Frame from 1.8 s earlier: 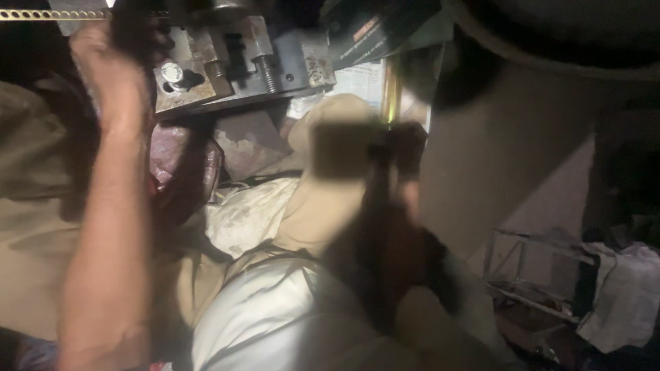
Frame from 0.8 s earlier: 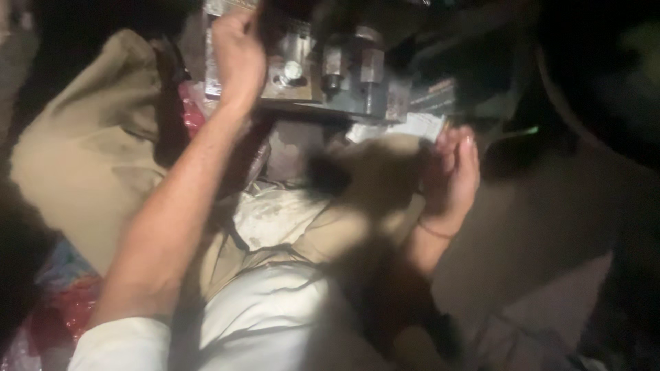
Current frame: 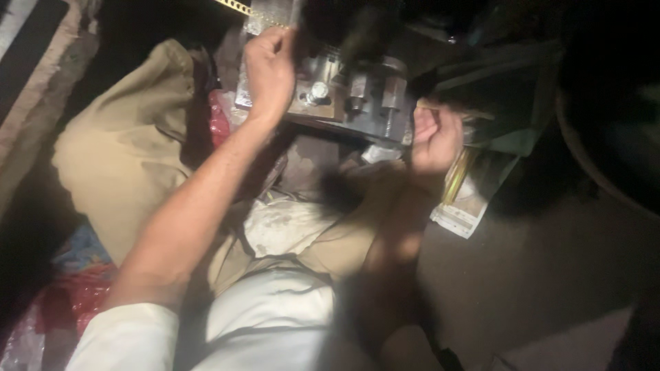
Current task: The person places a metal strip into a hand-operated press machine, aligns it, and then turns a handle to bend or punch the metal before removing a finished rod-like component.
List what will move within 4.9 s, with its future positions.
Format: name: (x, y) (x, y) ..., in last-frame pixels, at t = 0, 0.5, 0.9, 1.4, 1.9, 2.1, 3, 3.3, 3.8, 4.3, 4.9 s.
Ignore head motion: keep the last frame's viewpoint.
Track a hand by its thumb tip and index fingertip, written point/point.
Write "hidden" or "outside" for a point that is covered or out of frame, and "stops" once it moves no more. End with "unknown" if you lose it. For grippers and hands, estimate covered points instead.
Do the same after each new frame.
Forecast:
perforated brass strip: (263, 16) (264, 20) (267, 21) (266, 21) (264, 21) (253, 22) (243, 89) (216, 102) hidden hidden hidden
flat brass strip: (459, 110) (460, 114) (460, 112) (462, 115) (462, 114) (465, 115) (499, 141) (468, 122) (494, 128) (458, 189) (464, 130)
left hand: (294, 26)/(302, 45) (291, 26)/(283, 57) (289, 24)/(283, 60) (284, 24)/(283, 58) (284, 23)/(282, 59) (258, 18)/(267, 44) (279, 103)/(289, 119) (306, 152)/(312, 155) outside (323, 204)/(327, 194) (310, 163)/(307, 162)
right hand: (446, 109)/(446, 106) (446, 109)/(446, 101) (447, 110)/(445, 106) (448, 109)/(445, 104) (450, 108)/(449, 100) (451, 111)/(450, 101) (464, 133)/(465, 125) (445, 117)/(446, 106) (452, 119)/(453, 108) (343, 191)/(343, 180) (475, 130)/(474, 123)

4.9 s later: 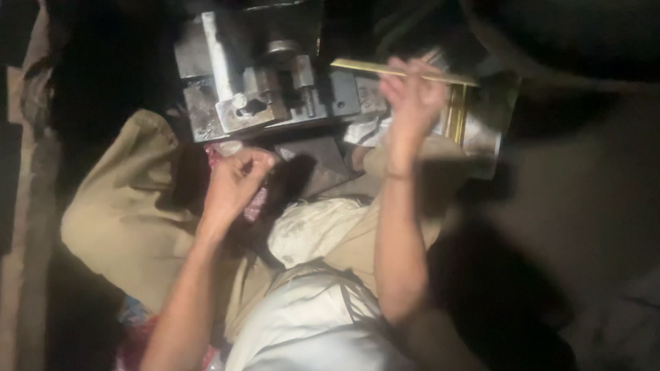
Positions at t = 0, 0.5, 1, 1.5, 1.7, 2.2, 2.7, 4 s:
flat brass strip: (404, 72) (414, 81) (398, 41) (398, 50) (399, 52) hidden hidden hidden
left hand: (268, 160)/(269, 160) (285, 170)/(283, 166) (293, 182)/(294, 183) (299, 180)/(301, 176) (298, 180)/(300, 176) (299, 181)/(299, 175) (296, 180)/(298, 177) (298, 192)/(297, 194)
right hand: (413, 68)/(414, 61) (399, 72)/(399, 67) (394, 32)/(387, 24) (404, 46)/(398, 38) (401, 52)/(402, 45) (404, 53)/(405, 48) (409, 48)/(401, 40) (406, 49)/(405, 51)

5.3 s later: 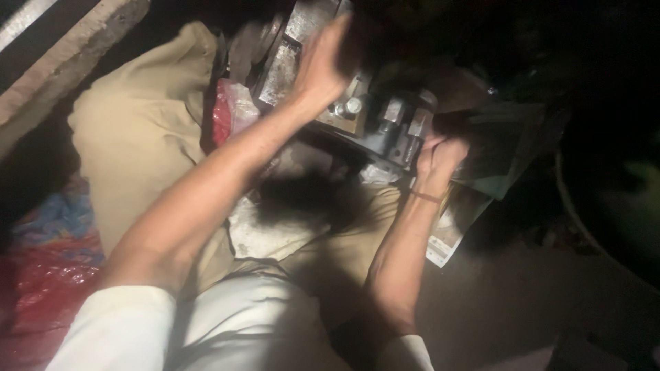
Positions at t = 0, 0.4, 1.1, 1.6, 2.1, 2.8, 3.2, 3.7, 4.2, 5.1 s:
left hand: (351, 41)/(350, 4) (348, 53)/(345, 18) (351, 53)/(347, 25) (348, 49)/(343, 21) (349, 48)/(350, 25) (362, 54)/(360, 62) (375, 70)/(366, 76) (374, 69)/(358, 45) (382, 76)/(383, 68) (387, 77)/(381, 84)
right hand: (453, 130)/(453, 121) (454, 129)/(451, 130) (457, 129)/(454, 128) (458, 123)/(461, 115) (456, 137)/(446, 137) (457, 130)/(454, 131) (461, 136)/(459, 135) (463, 140)/(462, 134) (464, 145)/(456, 131) (453, 145)/(445, 133)

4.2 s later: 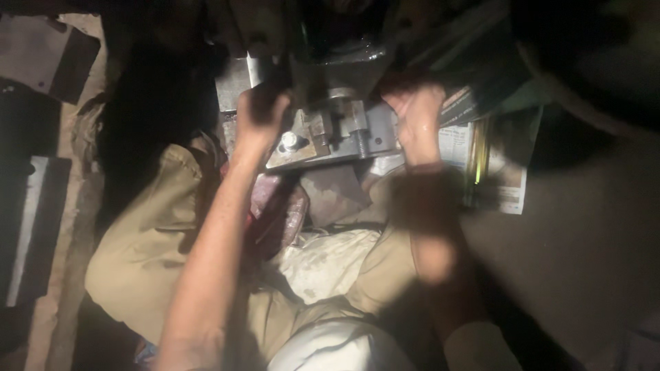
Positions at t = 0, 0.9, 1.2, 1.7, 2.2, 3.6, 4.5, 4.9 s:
left hand: (286, 95)/(285, 88) (287, 94)/(288, 101) (284, 97)/(278, 102) (281, 97)/(276, 103) (285, 93)/(288, 100) (275, 98)/(275, 103) (277, 100)/(282, 101) (274, 105)/(279, 106)
right hand: (425, 81)/(410, 75) (419, 88)/(406, 83) (421, 88)/(411, 80) (423, 86)/(413, 82) (421, 83)/(406, 73) (416, 95)/(413, 91) (424, 89)/(408, 85) (424, 87)/(404, 82)

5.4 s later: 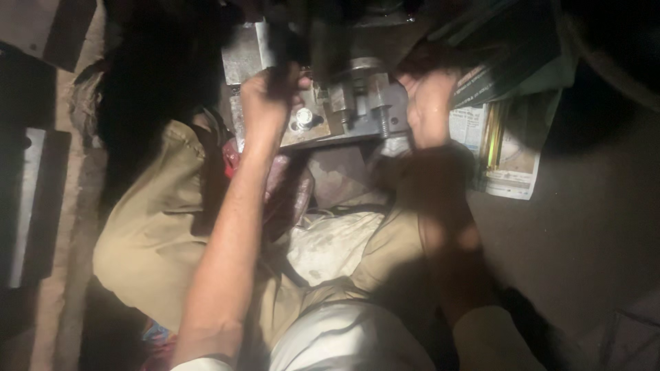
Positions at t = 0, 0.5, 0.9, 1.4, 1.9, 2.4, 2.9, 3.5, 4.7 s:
flat brass strip: (351, 71) (350, 67) (349, 69) (350, 67) (344, 65) (334, 58) (330, 61) (328, 66) (326, 67)
left hand: (292, 65)/(300, 76) (290, 66)/(296, 78) (286, 67)/(296, 76) (280, 70)/(293, 71) (294, 67)/(304, 73) (283, 62)/(295, 72) stops
right hand: (448, 56)/(421, 46) (432, 63)/(434, 57) (447, 53)/(429, 41) (444, 54)/(434, 49) (441, 58)/(429, 48) (434, 51)/(421, 40) (431, 50)/(429, 44) (426, 52)/(419, 43) (435, 49)/(428, 45)

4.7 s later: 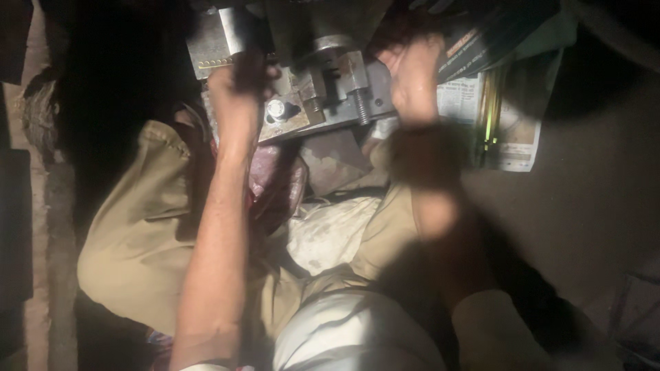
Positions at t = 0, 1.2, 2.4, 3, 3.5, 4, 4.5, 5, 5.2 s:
flat brass strip: (301, 54) (291, 56) (282, 56) (279, 58) (275, 56) (274, 57) (270, 57) (262, 60) (264, 59)
left hand: (252, 53)/(270, 72) (241, 55)/(263, 74) (245, 56)/(264, 71) (240, 60)/(261, 77) (245, 56)/(263, 69) (243, 55)/(263, 74) (241, 59)/(262, 75) (246, 56)/(263, 71) (247, 55)/(263, 72)
right hand: (418, 23)/(411, 19) (419, 26)/(402, 21) (414, 33)/(398, 26) (415, 32)/(401, 24) (413, 31)/(402, 28) (411, 32)/(404, 33) stops

